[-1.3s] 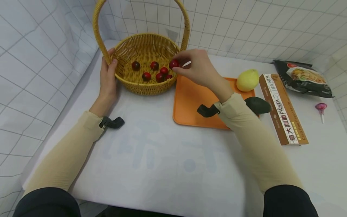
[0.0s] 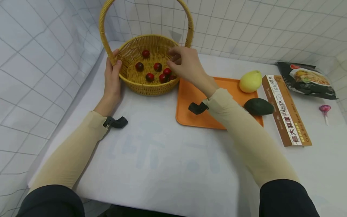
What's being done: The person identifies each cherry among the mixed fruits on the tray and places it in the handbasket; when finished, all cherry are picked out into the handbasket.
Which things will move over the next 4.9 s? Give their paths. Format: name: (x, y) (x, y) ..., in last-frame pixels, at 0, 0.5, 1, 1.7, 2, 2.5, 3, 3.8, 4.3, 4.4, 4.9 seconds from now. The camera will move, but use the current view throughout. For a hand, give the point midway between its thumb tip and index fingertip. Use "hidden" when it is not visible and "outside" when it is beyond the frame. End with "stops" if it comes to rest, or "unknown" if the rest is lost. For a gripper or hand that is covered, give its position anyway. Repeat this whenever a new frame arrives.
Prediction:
red cherry: hidden hidden (237, 126) (237, 126) (237, 126) (237, 126) (234, 125) (227, 122) (226, 121) (226, 121) (218, 105)
right hand: (163, 59) (181, 71) (195, 86) (214, 108) (218, 115) (226, 124) (226, 125) (219, 122) (219, 122) (220, 121) (211, 107)

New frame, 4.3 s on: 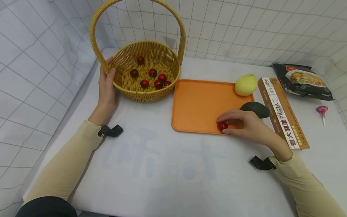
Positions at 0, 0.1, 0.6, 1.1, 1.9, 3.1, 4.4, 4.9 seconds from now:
red cherry: (222, 125) (222, 125) (213, 110) (187, 84) (158, 65) (158, 71) stops
right hand: (215, 126) (215, 126) (206, 112) (179, 85) (150, 65) (176, 77) (267, 100) (266, 103)

